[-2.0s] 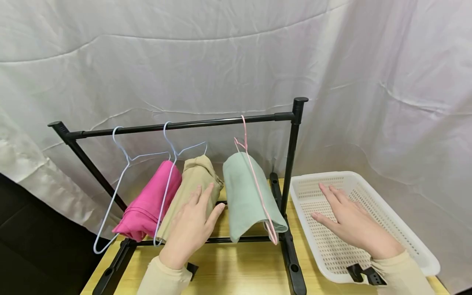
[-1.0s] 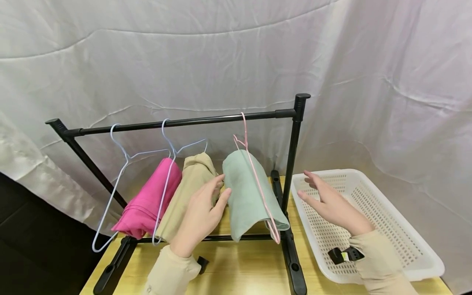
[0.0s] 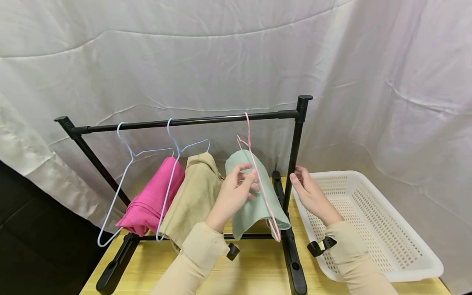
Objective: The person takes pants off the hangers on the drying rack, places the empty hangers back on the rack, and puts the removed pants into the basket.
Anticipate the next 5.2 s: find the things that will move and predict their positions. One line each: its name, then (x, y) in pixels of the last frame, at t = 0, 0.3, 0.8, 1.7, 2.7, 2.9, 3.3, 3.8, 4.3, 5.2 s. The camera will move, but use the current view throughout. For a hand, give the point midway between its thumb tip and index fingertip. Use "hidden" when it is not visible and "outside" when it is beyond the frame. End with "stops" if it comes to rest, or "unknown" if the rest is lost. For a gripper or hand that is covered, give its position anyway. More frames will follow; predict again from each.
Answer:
pink wire hanger: (258, 176) (257, 176) (257, 177) (247, 175) (243, 170) (242, 169) (240, 166) (239, 164) (239, 165) (241, 170)
folded mint green pants: (256, 193) (256, 195) (258, 197) (260, 197) (257, 197) (255, 195) (254, 194) (255, 193) (255, 198) (258, 205)
left hand: (257, 168) (259, 168) (262, 170) (252, 169) (248, 166) (247, 164) (245, 161) (245, 157) (244, 159) (246, 164)

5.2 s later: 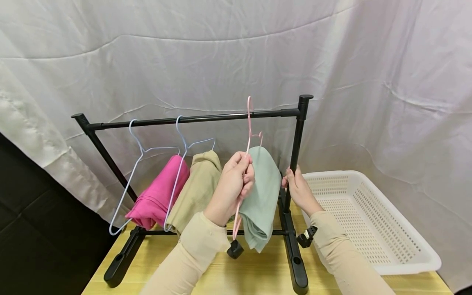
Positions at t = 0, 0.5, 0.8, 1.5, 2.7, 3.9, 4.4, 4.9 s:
pink wire hanger: (246, 164) (243, 166) (242, 169) (240, 184) (230, 167) (236, 156) (242, 157) (246, 160)
folded mint green pants: (261, 196) (260, 199) (259, 201) (255, 215) (252, 197) (256, 186) (257, 184) (260, 179)
left hand: (250, 159) (249, 161) (248, 165) (245, 180) (234, 164) (239, 149) (246, 151) (250, 153)
right hand: (288, 171) (295, 169) (293, 173) (272, 173) (268, 193) (265, 214) (255, 206) (256, 200)

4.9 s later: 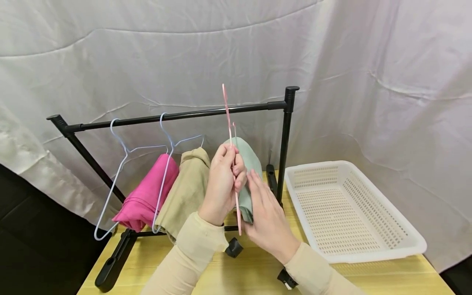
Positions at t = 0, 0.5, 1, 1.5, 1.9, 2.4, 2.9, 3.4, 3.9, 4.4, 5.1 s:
pink wire hanger: (233, 157) (235, 159) (233, 162) (236, 165) (237, 166) (237, 168) (237, 168) (235, 168) (233, 166) (232, 164) (229, 164)
folded mint green pants: (248, 175) (248, 170) (248, 178) (251, 183) (253, 184) (255, 183) (257, 181) (260, 177) (264, 173) (268, 169) (277, 165)
left hand: (237, 149) (239, 152) (236, 154) (240, 157) (241, 158) (241, 161) (241, 162) (240, 160) (238, 158) (236, 156) (232, 155)
right hand: (245, 196) (247, 190) (254, 187) (262, 184) (265, 181) (269, 178) (267, 177) (281, 173) (289, 168) (298, 160) (315, 152)

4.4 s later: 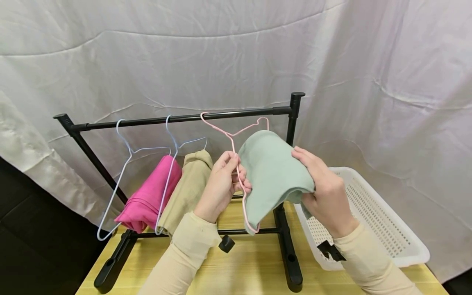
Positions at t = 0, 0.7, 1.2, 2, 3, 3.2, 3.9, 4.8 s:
folded mint green pants: (273, 173) (283, 169) (301, 182) (322, 193) (338, 195) (340, 195) (344, 191) (344, 187)
right hand: (303, 165) (321, 158) (339, 158) (355, 163) (371, 169) (370, 170) (371, 168) (370, 165)

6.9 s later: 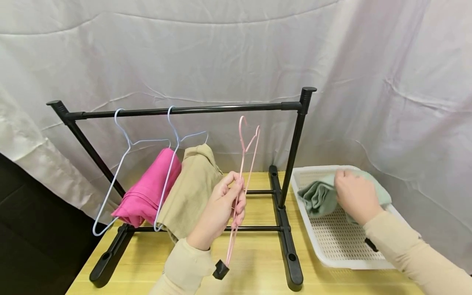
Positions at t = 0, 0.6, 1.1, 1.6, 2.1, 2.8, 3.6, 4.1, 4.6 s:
pink wire hanger: (242, 184) (243, 184) (240, 184) (244, 185) (245, 186) (242, 187) (239, 184) (236, 179) (233, 175)
folded mint green pants: (333, 194) (338, 212) (326, 192) (336, 211) (341, 217) (335, 229) stops
left hand: (245, 184) (246, 185) (243, 185) (247, 185) (248, 186) (245, 187) (242, 184) (240, 180) (239, 175)
right hand: (344, 187) (347, 190) (348, 177) (356, 200) (354, 225) (349, 224) (332, 174) (312, 152) (300, 136)

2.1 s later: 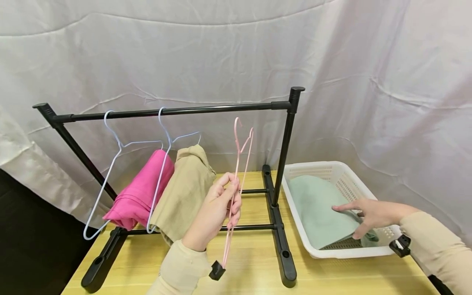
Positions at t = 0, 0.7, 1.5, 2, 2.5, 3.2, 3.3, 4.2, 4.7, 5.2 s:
pink wire hanger: (237, 185) (234, 186) (230, 183) (228, 179) (225, 174) (228, 165) (228, 164) (233, 157) (237, 158) (241, 163)
folded mint green pants: (324, 211) (319, 223) stops
left hand: (240, 185) (237, 186) (234, 184) (232, 179) (230, 174) (232, 165) (233, 163) (239, 153) (242, 153) (246, 157)
right hand: (345, 221) (339, 219) (322, 172) (302, 150) (290, 135) (285, 139) stops

